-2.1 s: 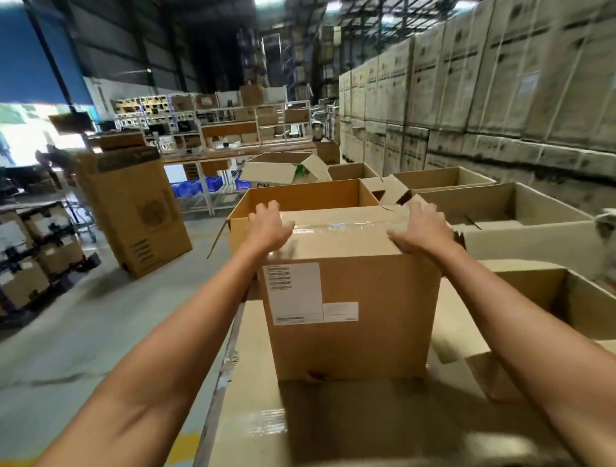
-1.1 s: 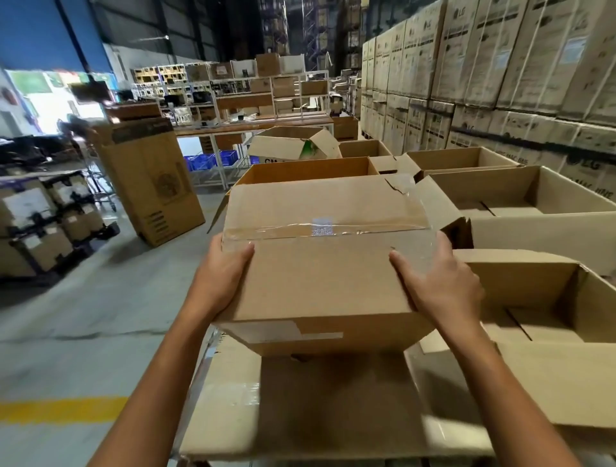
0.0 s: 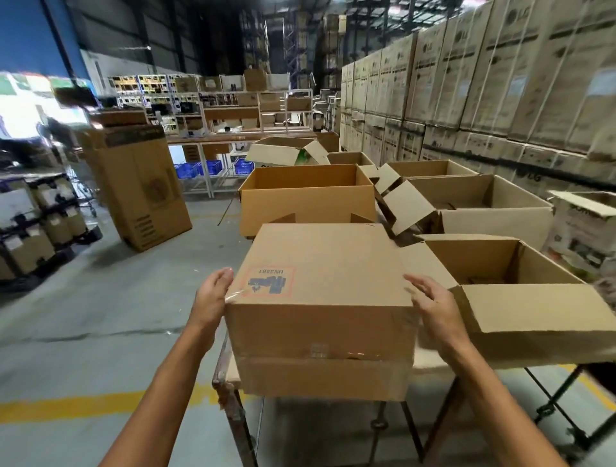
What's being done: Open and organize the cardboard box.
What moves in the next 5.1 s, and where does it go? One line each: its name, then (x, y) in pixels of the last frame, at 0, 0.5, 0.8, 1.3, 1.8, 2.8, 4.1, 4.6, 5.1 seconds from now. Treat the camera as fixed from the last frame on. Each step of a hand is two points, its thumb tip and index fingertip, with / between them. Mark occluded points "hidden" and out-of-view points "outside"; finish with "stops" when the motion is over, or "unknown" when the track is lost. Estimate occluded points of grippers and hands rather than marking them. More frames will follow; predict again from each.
brown cardboard box with white labels: (322, 306) (323, 282) (332, 277) (328, 269) (335, 268) (313, 290) (312, 286) (305, 299) (308, 292)
left hand: (231, 268)/(242, 272) (283, 212)/(270, 209) (291, 218)/(271, 220) (288, 217)/(269, 227) (291, 206)/(274, 216) (230, 237)/(229, 249) (231, 227)/(218, 240) (237, 238)/(243, 218) (254, 229)/(252, 224)
right hand: (407, 286)/(406, 270) (362, 221)/(363, 218) (358, 221)/(375, 213) (357, 220)/(368, 227) (377, 218)/(387, 227) (387, 229)/(388, 245) (330, 232)/(341, 229) (332, 232)/(340, 226) (390, 231)/(399, 231)

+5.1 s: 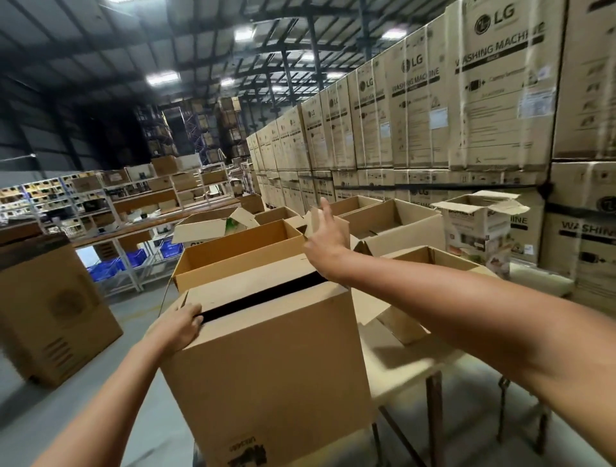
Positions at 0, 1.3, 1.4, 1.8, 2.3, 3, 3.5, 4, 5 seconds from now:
brown cardboard box with white labels: (269, 356) (272, 338) (271, 341) (279, 363) (277, 356) (280, 350) (274, 347) (121, 263) (121, 263)
left hand: (198, 313)/(195, 308) (211, 278)/(205, 267) (215, 274)/(209, 262) (219, 287)/(214, 286) (216, 279)/(214, 280) (250, 347)/(232, 336) (254, 356)/(219, 321) (226, 462)/(191, 416) outside
right hand: (323, 274)/(331, 271) (285, 259)/(278, 236) (285, 257)/(280, 238) (289, 264)/(291, 263) (283, 255)/(284, 256) (296, 362)/(280, 322) (316, 349)/(284, 304) (301, 457)/(287, 386) outside

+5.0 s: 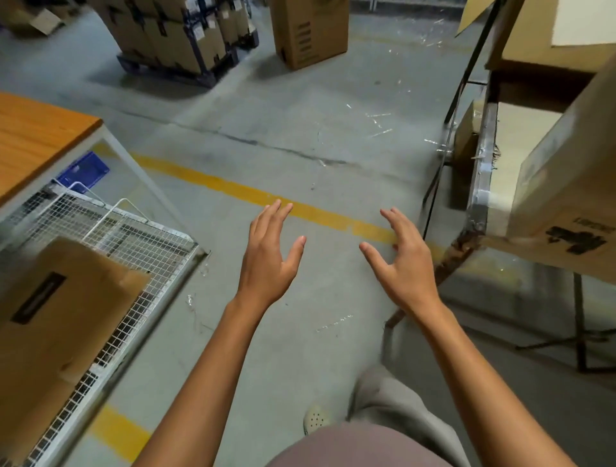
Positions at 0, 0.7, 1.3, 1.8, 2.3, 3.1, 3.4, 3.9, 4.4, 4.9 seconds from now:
orange-yellow cardboard box: (549, 39) (549, 39) (549, 39) (549, 39) (565, 4) (559, 1) outside outside outside outside
left hand: (301, 234)/(290, 204) (331, 66)/(328, 47) outside outside outside outside outside outside outside outside
right hand: (361, 243)/(380, 211) (377, 79)/(395, 64) outside outside outside outside/(540, 18) outside outside outside outside

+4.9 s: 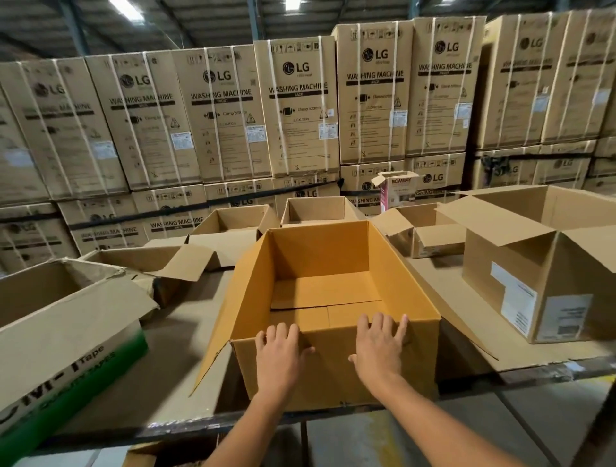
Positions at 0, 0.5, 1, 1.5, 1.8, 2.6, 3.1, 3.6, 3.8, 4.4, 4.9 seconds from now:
orange-yellow cardboard box: (327, 313) (330, 322) (295, 229) stops
left hand: (314, 343)/(299, 329) (320, 377)/(301, 331) outside unknown
right hand: (348, 353)/(362, 316) (337, 415)/(366, 333) outside unknown

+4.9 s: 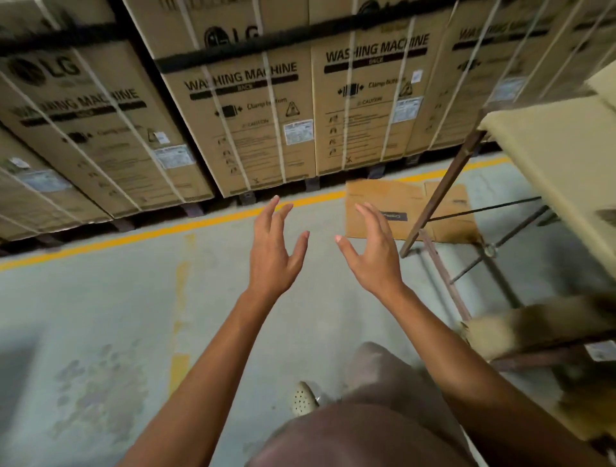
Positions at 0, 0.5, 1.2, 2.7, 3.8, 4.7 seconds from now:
left hand: (306, 230)/(292, 206) (344, 116)/(338, 98) (443, 31)/(443, 19) outside outside outside
right hand: (339, 234)/(357, 205) (372, 132)/(390, 112) (467, 47)/(485, 42) outside outside outside

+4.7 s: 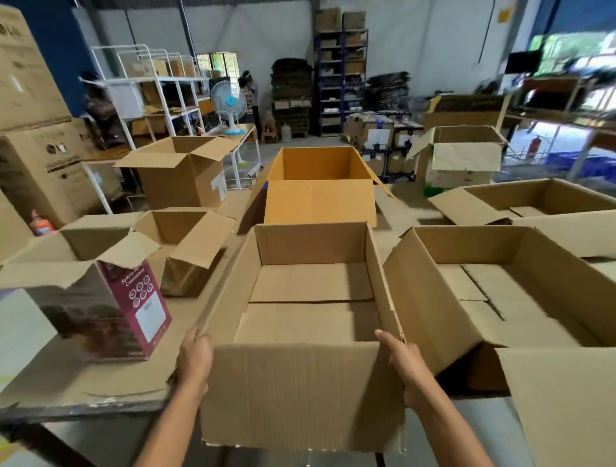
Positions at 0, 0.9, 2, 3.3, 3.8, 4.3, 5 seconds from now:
plain shallow brown cardboard box: (308, 327) (302, 325) (347, 164) outside outside outside outside
left hand: (205, 335)/(201, 324) (204, 345)/(204, 318) (217, 135)/(215, 119) outside outside outside outside
right hand: (374, 330)/(389, 347) (395, 342)/(389, 324) (501, 143)/(507, 113) unknown

